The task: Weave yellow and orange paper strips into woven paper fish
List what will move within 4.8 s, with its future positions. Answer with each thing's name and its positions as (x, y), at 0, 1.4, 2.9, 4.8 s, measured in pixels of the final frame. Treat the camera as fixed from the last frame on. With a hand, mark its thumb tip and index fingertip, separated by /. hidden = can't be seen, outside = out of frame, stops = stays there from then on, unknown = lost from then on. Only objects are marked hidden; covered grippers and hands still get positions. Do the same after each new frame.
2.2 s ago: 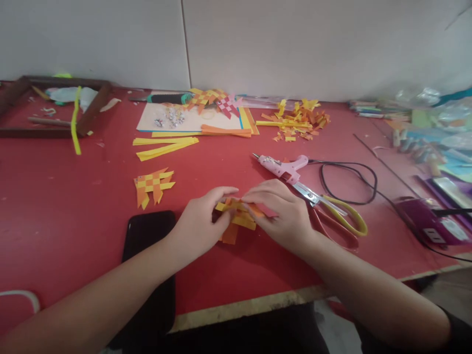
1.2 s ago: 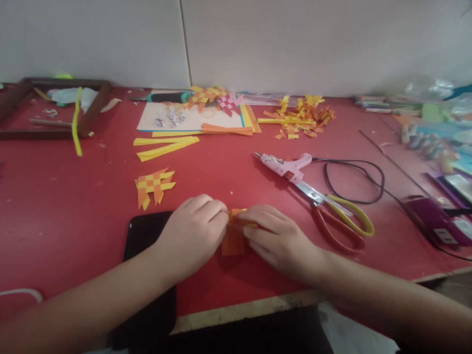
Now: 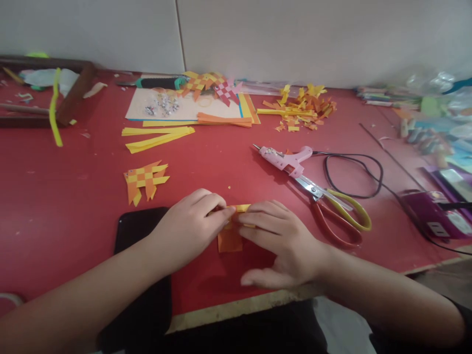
left hand: (227, 218)/(227, 214) (224, 226)/(225, 223) (228, 228)/(227, 227) (230, 234)/(229, 229)
right hand: (237, 279)/(237, 236) (241, 227)/(241, 231) (239, 231)/(234, 221) unknown

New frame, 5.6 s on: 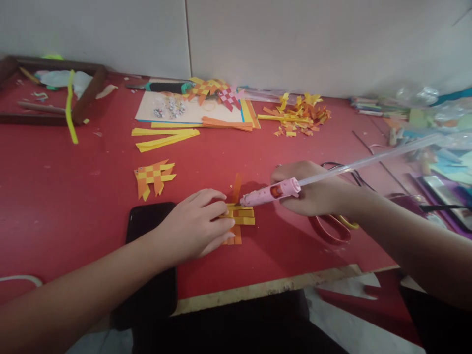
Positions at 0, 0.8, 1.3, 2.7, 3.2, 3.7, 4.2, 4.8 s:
pink hot glue gun: (271, 194) (270, 190) (270, 195) (271, 204) (267, 208) (274, 185) (280, 165) (280, 165)
right hand: (286, 193)/(297, 192) (287, 192)/(292, 194) (286, 194)/(294, 196) (285, 204)/(296, 204) (287, 207)/(292, 208) unknown

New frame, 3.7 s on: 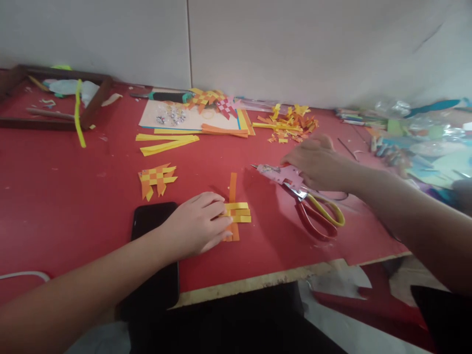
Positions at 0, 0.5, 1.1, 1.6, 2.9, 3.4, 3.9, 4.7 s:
pink hot glue gun: (267, 185) (273, 168) stops
left hand: (230, 231)/(228, 224) (232, 228)/(226, 223) (230, 230)/(223, 225) (230, 228)/(223, 224) (232, 230)/(234, 215) (231, 227)/(231, 218) (231, 224)/(233, 216) (243, 261)/(228, 217)

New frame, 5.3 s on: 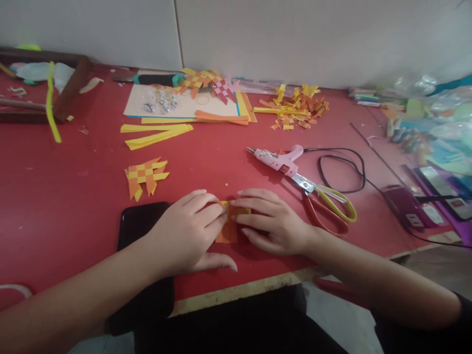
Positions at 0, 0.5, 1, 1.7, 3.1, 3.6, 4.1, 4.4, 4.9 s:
pink hot glue gun: (277, 160) (277, 160) (286, 174) (272, 198) (255, 196) (272, 170) (275, 166) stops
right hand: (248, 225)/(237, 218) (304, 164)/(285, 153) (289, 178)/(294, 180) (282, 200)/(297, 203) (274, 191)/(291, 189) (296, 163)/(279, 163) (232, 210)/(204, 191) (239, 210)/(230, 215) (249, 215)/(242, 218)

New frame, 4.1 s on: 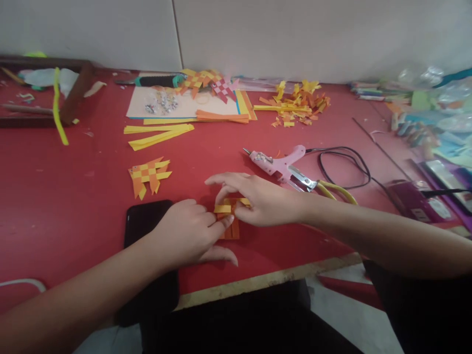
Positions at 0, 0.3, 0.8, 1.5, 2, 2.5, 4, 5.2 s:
yellow and orange woven paper piece with untrimmed strips: (230, 211) (230, 212) (234, 212) (236, 211) (234, 218) (226, 197) (228, 198) (230, 191)
left hand: (239, 264)/(225, 220) (239, 267)/(227, 219) (241, 271)/(233, 219) (238, 246)/(240, 221) (234, 228)/(241, 211) (232, 203)/(223, 177) (231, 207)/(226, 175) (226, 196)/(218, 200)
right hand: (234, 207)/(205, 189) (240, 207)/(232, 212) (250, 212)/(244, 215) (258, 208)/(244, 213) (241, 199)/(240, 201) (233, 190)/(238, 184) (244, 181)/(251, 196) (231, 195)/(231, 178)

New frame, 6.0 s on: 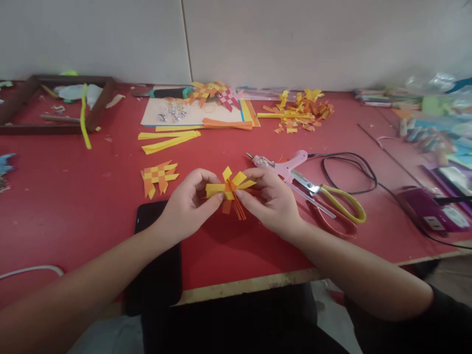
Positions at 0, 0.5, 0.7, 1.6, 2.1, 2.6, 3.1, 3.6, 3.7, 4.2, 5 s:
left hand: (225, 195)/(217, 188) (219, 195)/(213, 184) (214, 195)/(223, 195) (221, 198)/(221, 188) (224, 196)/(216, 189) (228, 199)/(222, 203) (227, 194)/(222, 193) (226, 188)/(218, 191) (226, 188)/(217, 190) (224, 184)/(227, 180) (231, 195)/(226, 177)
right hand: (237, 191)/(241, 179) (242, 190)/(255, 185) (244, 191)/(256, 186) (242, 199)/(246, 192) (231, 209)/(244, 181) (236, 199)/(240, 174) (239, 194)/(242, 190) (235, 204)/(242, 171) (238, 201)/(244, 167) (244, 187)/(258, 160) (245, 194)/(237, 194)

